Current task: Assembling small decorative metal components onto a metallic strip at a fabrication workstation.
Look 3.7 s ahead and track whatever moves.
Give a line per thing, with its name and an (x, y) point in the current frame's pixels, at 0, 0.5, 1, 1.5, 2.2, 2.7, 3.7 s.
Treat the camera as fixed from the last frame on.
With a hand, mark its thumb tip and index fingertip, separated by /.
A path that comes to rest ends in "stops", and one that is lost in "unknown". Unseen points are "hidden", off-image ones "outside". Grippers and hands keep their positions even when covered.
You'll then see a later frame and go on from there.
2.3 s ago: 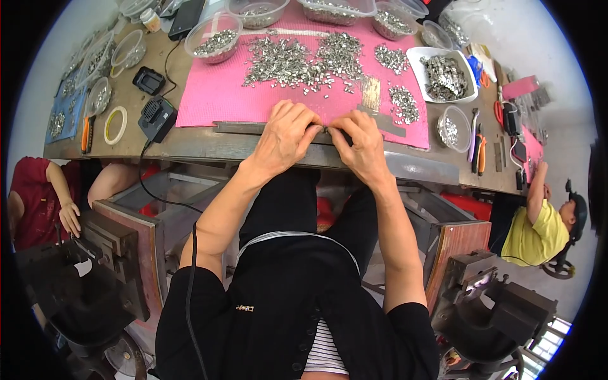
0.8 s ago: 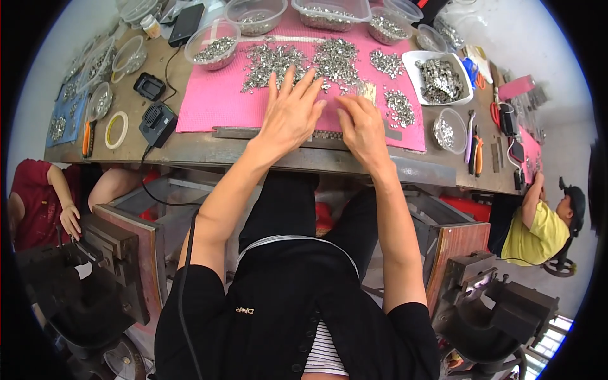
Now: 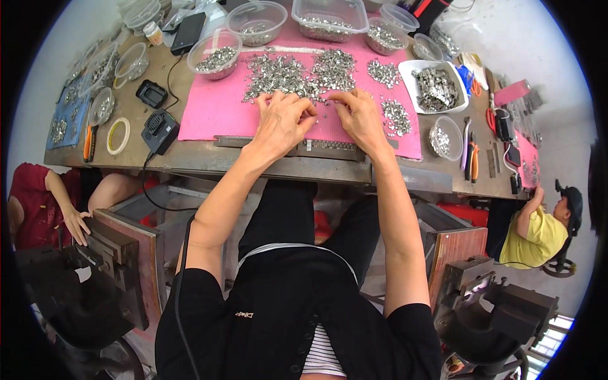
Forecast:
left hand: (313, 120)/(312, 114) (318, 124)/(315, 119) (315, 124)/(313, 120) (324, 145)/(324, 138) (326, 107)/(324, 84) (309, 133)/(315, 120) (310, 116)/(308, 113)
right hand: (338, 104)/(333, 98) (330, 105)/(331, 101) (327, 117)/(330, 113) (340, 145)/(343, 138) (350, 134)/(348, 124) (343, 128)/(340, 112) (338, 117)/(342, 114)

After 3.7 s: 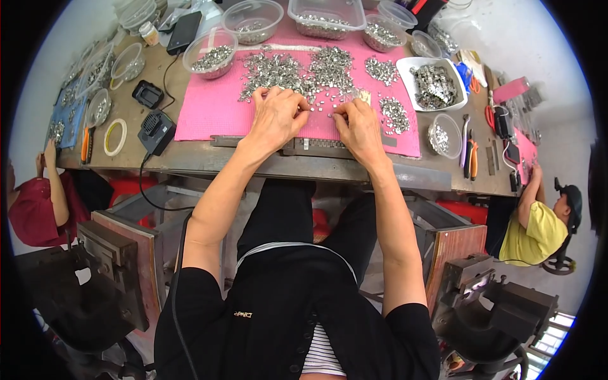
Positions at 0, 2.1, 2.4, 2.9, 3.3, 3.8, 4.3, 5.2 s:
long hinged metal jig: (289, 144) (289, 144) (289, 144) (289, 144) (287, 146) (341, 153) (335, 157) (321, 151)
left hand: (307, 114)/(305, 111) (331, 135)/(329, 130) (339, 145)/(339, 139) (330, 143)/(332, 137) (235, 147)/(230, 126) (329, 165)/(335, 146) (326, 160)/(331, 146) (337, 91)/(336, 90)
right hand: (336, 115)/(339, 112) (347, 123)/(350, 119) (351, 146)/(357, 141) (347, 144)/(351, 138) (359, 137)/(365, 132) (375, 141)/(378, 137) (365, 159)/(365, 160) (335, 102)/(345, 106)

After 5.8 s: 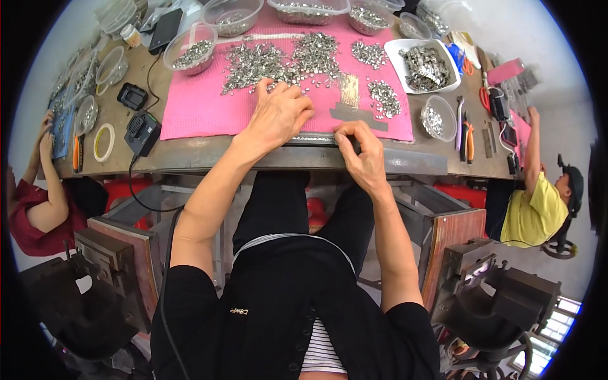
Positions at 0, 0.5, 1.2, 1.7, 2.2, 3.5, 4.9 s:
left hand: (308, 114)/(306, 111) (307, 113)/(307, 110) (323, 136)/(324, 130) (321, 148)/(325, 129) (321, 148)/(325, 129) (312, 146)/(313, 120) (312, 147)/(315, 124)
right hand: (338, 137)/(342, 136) (336, 138)/(338, 137) (351, 136)/(347, 131) (346, 87)/(346, 82) (333, 71)/(335, 68) (329, 137)/(332, 132) (382, 69)/(384, 70)

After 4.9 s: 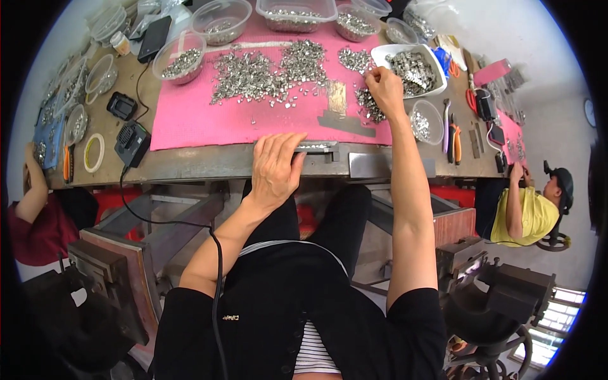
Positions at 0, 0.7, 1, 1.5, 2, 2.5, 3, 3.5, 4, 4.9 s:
right hand: (367, 74)/(370, 76) (327, 145)/(329, 143) (328, 146)/(331, 143) (324, 156)/(326, 146) (332, 150)/(333, 143) (332, 149)/(333, 143) (330, 107)/(329, 101) (322, 107)/(325, 104) (326, 143)/(330, 143) (323, 148)/(324, 143)

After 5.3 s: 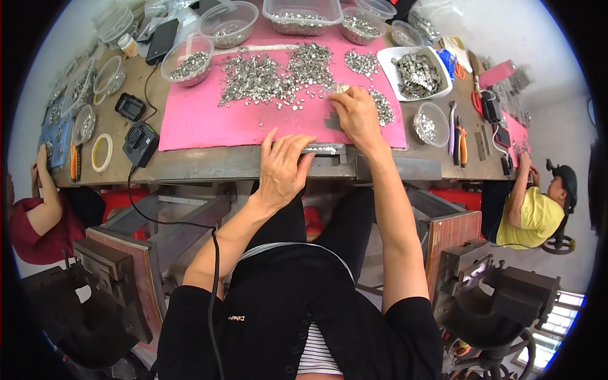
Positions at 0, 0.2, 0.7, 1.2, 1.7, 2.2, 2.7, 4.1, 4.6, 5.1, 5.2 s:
left hand: (310, 154)/(312, 138) (309, 154)/(310, 137) (309, 154)/(310, 138) (331, 150)/(329, 132) (312, 155)/(312, 134) (310, 156)/(313, 134) (258, 122)/(260, 119) (262, 125)/(260, 122) (274, 133)/(274, 129) (288, 147)/(287, 141) (289, 148)/(287, 143)
right hand: (335, 102)/(333, 97) (330, 101)/(330, 98) (331, 102)/(332, 97) (344, 137)/(345, 135) (331, 146)/(333, 143) (328, 149)/(326, 144) (313, 114)/(310, 109) (293, 102)/(295, 97) (295, 101)/(297, 99) (316, 122)/(319, 117) (316, 122)/(319, 117)

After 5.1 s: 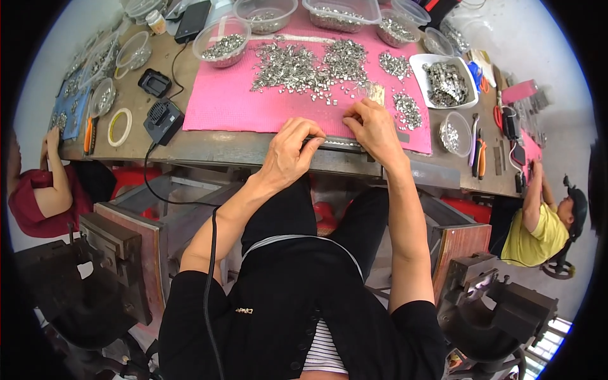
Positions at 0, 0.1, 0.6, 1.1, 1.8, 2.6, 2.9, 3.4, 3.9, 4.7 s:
left hand: (319, 140)/(319, 134) (319, 141)/(319, 135) (317, 149)/(319, 125) (277, 78)/(276, 62) (289, 68)/(292, 65) (300, 108)/(312, 100) (298, 109)/(298, 102) (303, 112)/(301, 108) (320, 135)/(320, 131) (327, 144)/(327, 138)
right hand: (347, 118)/(350, 114) (347, 118)/(351, 114) (334, 139)/(336, 135) (331, 147)/(331, 140) (372, 127)/(371, 120) (334, 114)/(334, 110) (342, 119)/(345, 116) (339, 141)/(342, 136) (341, 142)/(343, 138) (329, 111)/(328, 106)

